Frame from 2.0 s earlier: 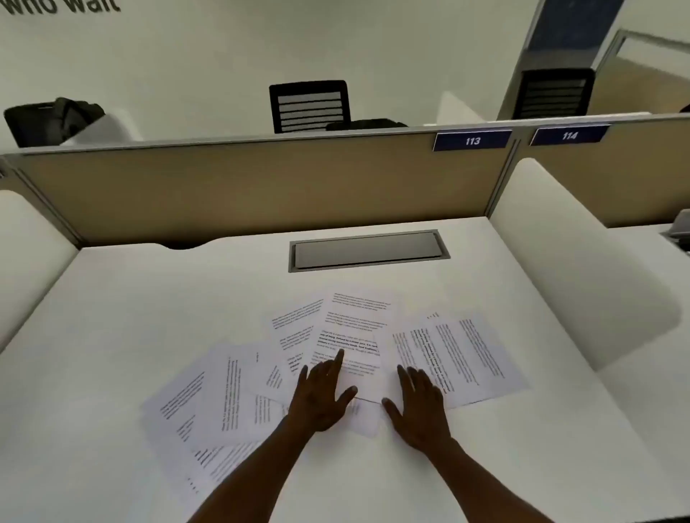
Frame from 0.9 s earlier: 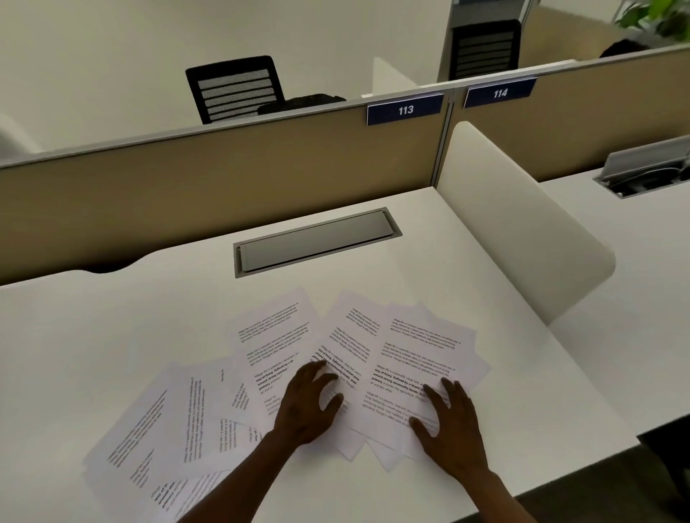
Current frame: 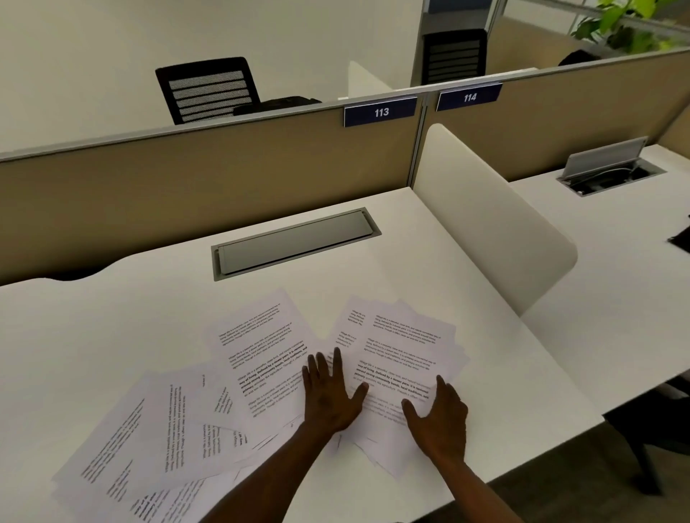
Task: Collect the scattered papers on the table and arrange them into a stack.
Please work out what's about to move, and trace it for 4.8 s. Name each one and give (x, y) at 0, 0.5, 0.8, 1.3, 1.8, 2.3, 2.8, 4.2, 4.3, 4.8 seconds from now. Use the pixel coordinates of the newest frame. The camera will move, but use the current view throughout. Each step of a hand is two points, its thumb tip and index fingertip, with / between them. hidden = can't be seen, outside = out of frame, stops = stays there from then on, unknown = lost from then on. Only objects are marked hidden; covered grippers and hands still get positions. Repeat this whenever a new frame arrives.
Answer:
stack of printed papers: (399, 372) (401, 373) (405, 372) (399, 371) (444, 340) (384, 388) (353, 401) (278, 367) stops
left hand: (365, 381)/(332, 345) (373, 403)/(351, 350) (371, 411)/(357, 354) (370, 399)/(355, 350) (341, 364)/(329, 349) (341, 357)/(343, 342) (313, 371)/(310, 362) (230, 407)/(212, 415) (227, 406)/(207, 417) (218, 404)/(213, 399)
right hand: (404, 400)/(441, 378) (426, 366)/(458, 380) (421, 358)/(434, 364) (422, 378)/(434, 350) (471, 352)/(478, 322) (417, 366)/(414, 342) (375, 374)/(375, 342) (294, 341)/(295, 329) (291, 345)/(296, 329) (295, 341)/(299, 322)

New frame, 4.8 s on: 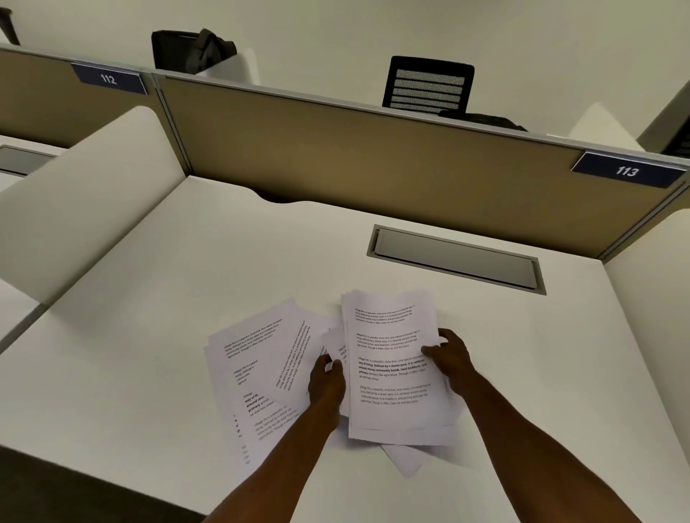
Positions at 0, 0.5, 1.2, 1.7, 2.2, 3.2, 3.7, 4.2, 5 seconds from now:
stack of printed papers: (395, 367) (425, 381) (420, 390) (416, 409) (404, 362) (351, 385) (353, 390) (362, 399) (385, 396)
printed paper sheet: (298, 356) (298, 356) (298, 356) (298, 356) (332, 374) hidden hidden hidden hidden
printed paper sheet: (253, 380) (253, 380) (253, 380) (253, 380) (253, 380) (253, 380) (253, 380) (253, 380) (273, 384)
left hand: (339, 362)/(333, 355) (338, 359)/(337, 354) (394, 369)/(384, 341) (376, 379)/(366, 352) (299, 378)/(285, 379) (293, 383)/(264, 388) (296, 384)/(265, 387) (299, 385)/(267, 387) (268, 416)/(229, 403)
right hand: (422, 350)/(431, 335) (454, 364)/(452, 344) (446, 362)/(442, 346) (440, 387)/(430, 379) (403, 338)/(390, 315) (357, 347)/(359, 328) (351, 352)/(360, 332) (358, 360)/(370, 334) (404, 371)/(402, 357)

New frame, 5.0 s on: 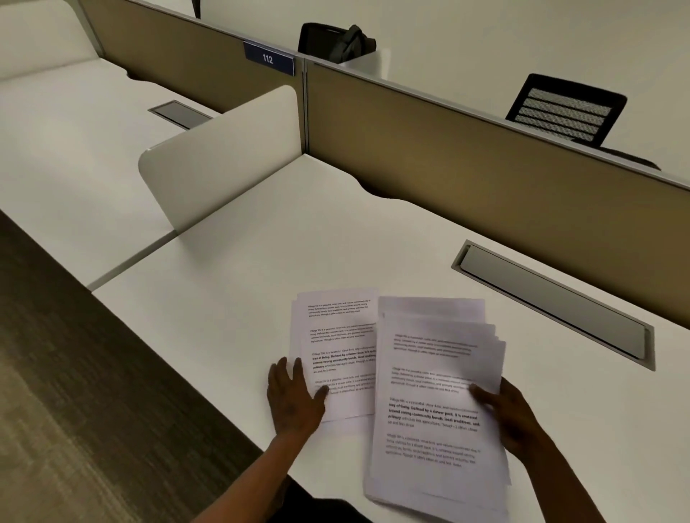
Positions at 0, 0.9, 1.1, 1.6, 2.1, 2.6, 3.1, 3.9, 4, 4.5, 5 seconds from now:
stack of printed papers: (440, 408) (401, 389) (402, 394) (421, 382) (427, 381) (405, 385) (406, 387) (420, 387) (418, 384) (409, 380) (421, 367)
printed paper sheet: (340, 356) (355, 341) (352, 347) (351, 357) (368, 343) hidden hidden hidden hidden hidden hidden
left hand: (325, 383)/(295, 359) (348, 375)/(322, 344) (344, 370)/(318, 340) (331, 366)/(328, 347) (347, 361)/(349, 329) (368, 360)/(372, 359) (371, 350)/(364, 353) (362, 355)/(356, 340) (359, 354)/(353, 330) (376, 342)/(353, 317) (389, 351)/(380, 323)
right hand: (467, 390)/(467, 376) (437, 374)/(445, 363) (439, 372)/(445, 362) (460, 377)/(458, 364) (466, 381)/(464, 369) (439, 368)/(445, 359) (442, 382)/(452, 368) (469, 380)/(479, 369) (466, 376)/(473, 365) (446, 361)/(449, 346) (457, 349)/(471, 351)

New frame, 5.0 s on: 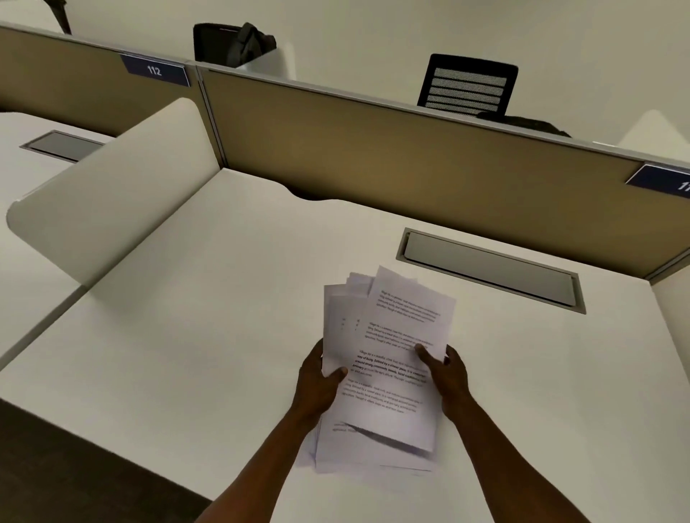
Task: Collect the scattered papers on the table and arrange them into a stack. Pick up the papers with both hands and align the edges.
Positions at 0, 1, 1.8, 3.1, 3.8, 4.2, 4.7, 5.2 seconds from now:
stack of printed papers: (385, 372) (440, 329) (434, 349) (443, 350) (446, 351) (443, 355) (442, 356) (426, 354)
left hand: (349, 365)/(335, 337) (389, 339)/(380, 310) (400, 351)/(388, 321) (407, 355)/(395, 325) (407, 344)/(401, 320) (396, 347)/(397, 327) (398, 357)/(394, 333) (392, 363)/(392, 340)
right hand: (416, 345)/(430, 340) (480, 354)/(488, 338) (465, 367)/(478, 343) (458, 374)/(474, 359) (463, 371)/(473, 360) (458, 381)/(469, 368) (455, 385)/(467, 374) (460, 375)/(461, 361)

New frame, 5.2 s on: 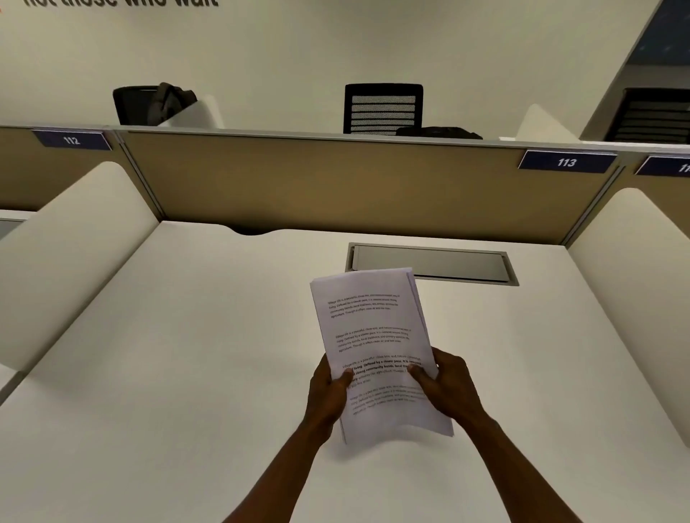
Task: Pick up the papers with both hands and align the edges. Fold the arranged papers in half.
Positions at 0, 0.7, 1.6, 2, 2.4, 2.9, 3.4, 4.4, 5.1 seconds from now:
stack of printed papers: (377, 354) (391, 355) (382, 362) (382, 372) (384, 373) (410, 367) (421, 375) (382, 369) (387, 358)
left hand: (350, 371)/(346, 348) (355, 307)/(356, 296) (328, 348)/(328, 339) (333, 370)/(328, 357) (333, 372)/(330, 360) (349, 334)/(336, 291) (407, 323)/(433, 289) (349, 319)/(360, 314) (351, 315)/(365, 305)
right hand: (410, 365)/(408, 352) (416, 340)/(406, 330) (428, 360)/(431, 349) (425, 377)/(434, 360) (426, 383)/(435, 366) (437, 354)/(440, 350) (417, 336)/(410, 323) (422, 369)/(426, 341) (424, 388)/(417, 375)

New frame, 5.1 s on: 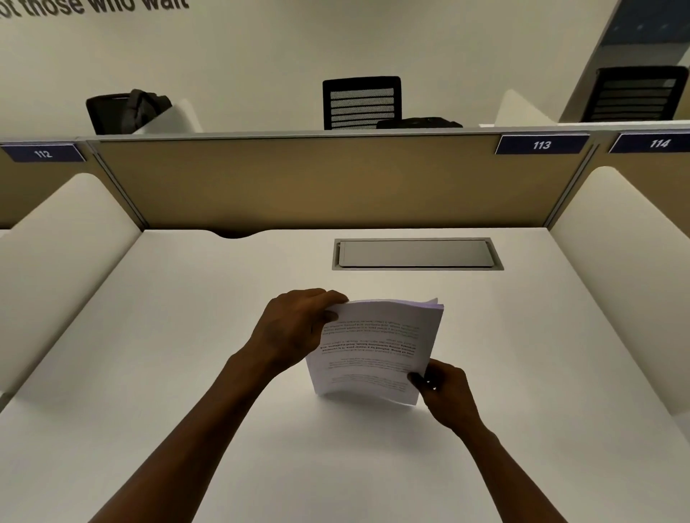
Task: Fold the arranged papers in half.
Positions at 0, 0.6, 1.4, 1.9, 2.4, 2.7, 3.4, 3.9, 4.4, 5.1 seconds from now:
stack of printed papers: (373, 349) (376, 344) (388, 363) (370, 367) (370, 369) (373, 368) (371, 367) (372, 365) (371, 367) (365, 349)
left hand: (332, 310)/(346, 299) (324, 304)/(334, 296) (365, 335)/(369, 318) (344, 336)/(352, 338) (336, 339)/(347, 339) (340, 340)/(348, 338) (344, 343)/(346, 340) (335, 339)/(343, 339) (339, 346)/(340, 347) (310, 330)/(312, 339)
right hand: (412, 377)/(405, 365) (423, 364)/(415, 355) (409, 334)/(399, 333) (429, 355)/(422, 347) (429, 374)/(428, 360) (432, 375)/(432, 362) (429, 385)/(430, 368) (432, 376)/(433, 372) (427, 384)/(428, 370) (450, 355)/(443, 348)

